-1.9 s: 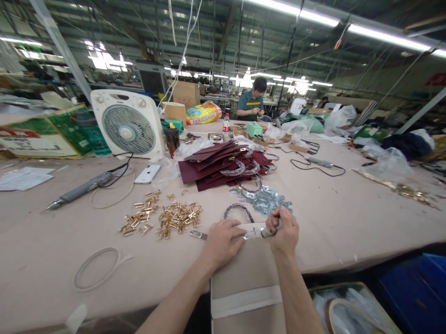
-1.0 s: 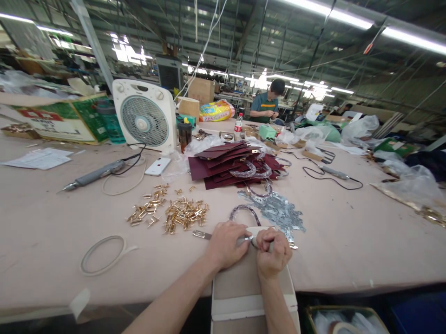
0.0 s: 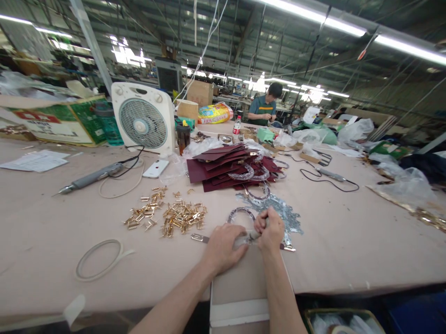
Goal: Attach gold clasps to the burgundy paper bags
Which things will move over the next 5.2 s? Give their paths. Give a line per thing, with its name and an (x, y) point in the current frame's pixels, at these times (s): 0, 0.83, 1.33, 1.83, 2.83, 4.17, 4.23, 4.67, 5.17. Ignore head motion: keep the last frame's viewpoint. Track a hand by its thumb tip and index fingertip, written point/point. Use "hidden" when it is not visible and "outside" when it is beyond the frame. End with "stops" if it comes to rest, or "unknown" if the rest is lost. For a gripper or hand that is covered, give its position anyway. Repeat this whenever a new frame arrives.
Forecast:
grey cylindrical pressing tool: (259, 233) (254, 235) (252, 237) (252, 238) hidden (252, 231) (251, 232) (249, 239) (247, 246)
left hand: (246, 247)/(248, 235) (247, 246)/(248, 240) (246, 245)/(250, 239) (246, 246)/(250, 240) (250, 253)/(251, 243) (250, 255)/(248, 240) (250, 254)/(248, 241) (249, 255)/(248, 242) (234, 257)/(233, 227)
right hand: (271, 208)/(264, 218) (260, 214)/(254, 228) (262, 215)/(257, 231) (262, 216)/(257, 230) (256, 223)/(249, 237) (262, 216)/(256, 231) (256, 216)/(252, 232) (251, 216)/(249, 233) (259, 232)/(251, 241)

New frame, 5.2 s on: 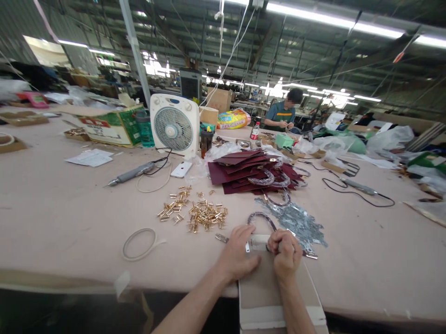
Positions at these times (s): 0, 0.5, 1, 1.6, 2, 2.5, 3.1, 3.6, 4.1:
grey cylindrical pressing tool: (272, 247) (259, 251) (251, 253) (251, 246) (256, 236) (246, 235) (250, 242) (261, 247) (357, 269)
beige-backed bag panel with handle: (275, 293) (277, 298) (277, 293) (278, 292) (276, 290) (278, 290) (279, 291) (284, 286) (289, 283)
left hand: (257, 257)/(256, 228) (245, 250)/(256, 237) (247, 249)/(256, 239) (252, 260)/(253, 243) (254, 263)/(251, 240) (252, 261)/(253, 242) (253, 263)/(252, 247) (255, 259)/(255, 240) (254, 256)/(253, 234)
right hand: (285, 235)/(276, 243) (276, 237)/(266, 250) (261, 244)/(251, 254) (259, 221)/(253, 233) (268, 210)/(261, 221) (244, 215)/(243, 229) (252, 223)/(252, 239) (274, 227)/(267, 242) (359, 235)/(352, 242)

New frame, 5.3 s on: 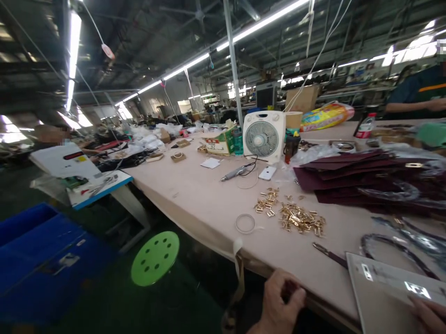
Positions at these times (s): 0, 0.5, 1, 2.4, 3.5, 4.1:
long beige tape strip: (238, 249) (238, 249) (263, 260) (360, 294) (363, 297) (359, 294)
left hand: (304, 295)/(301, 289) (227, 240)/(233, 247) (263, 261)/(265, 269) (376, 290)/(386, 304) (367, 284)/(368, 297) (380, 284)/(376, 301)

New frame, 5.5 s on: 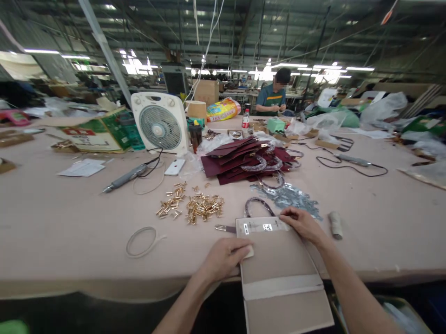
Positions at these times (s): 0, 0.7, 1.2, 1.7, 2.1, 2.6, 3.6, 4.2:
long beige tape strip: (249, 251) (241, 255) (242, 255) (241, 258) (241, 257) (240, 259) (242, 254) (241, 255)
left hand: (247, 250)/(253, 245) (237, 256)/(244, 228) (242, 252)/(249, 254) (243, 252)/(246, 259) (241, 251)/(247, 256) (242, 251)/(244, 257) (243, 248)/(245, 255) (242, 247)/(245, 255)
right hand: (279, 216)/(280, 217) (243, 253)/(238, 246) (247, 251)/(245, 255) (247, 252)/(245, 257) (247, 252)/(242, 247) (248, 252)/(245, 257) (269, 224)/(268, 228) (267, 224)/(266, 226)

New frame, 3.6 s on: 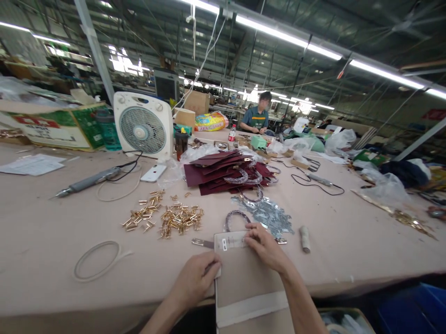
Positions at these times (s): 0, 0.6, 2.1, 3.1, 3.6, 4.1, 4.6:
beige-backed bag panel with handle: (249, 286) (249, 286) (248, 297) (237, 294) stops
long beige tape strip: (217, 272) (217, 273) (216, 276) (211, 278) (211, 285) (212, 283) (212, 281)
left hand: (219, 264)/(221, 273) (219, 263)/(221, 272) (214, 282)/(219, 242) (208, 282)/(219, 262) (213, 278)/(216, 286) (210, 274)/(209, 287) (212, 270)/(212, 283)
right hand: (247, 239)/(246, 243) (246, 238)/(244, 241) (244, 249)/(243, 237) (218, 275)/(215, 279) (217, 276)/(212, 277) (218, 273)/(214, 278) (243, 248)/(242, 247)

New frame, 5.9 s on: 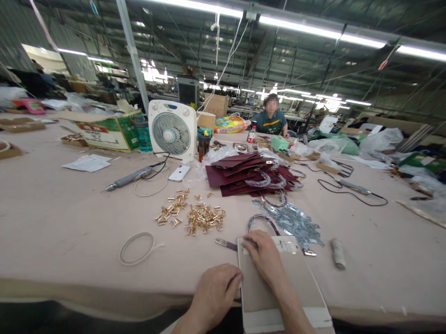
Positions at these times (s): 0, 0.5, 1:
long beige tape strip: (239, 286) (210, 300) (117, 304)
left hand: (239, 277)/(243, 286) (213, 288)/(222, 282) (122, 294)/(133, 282)

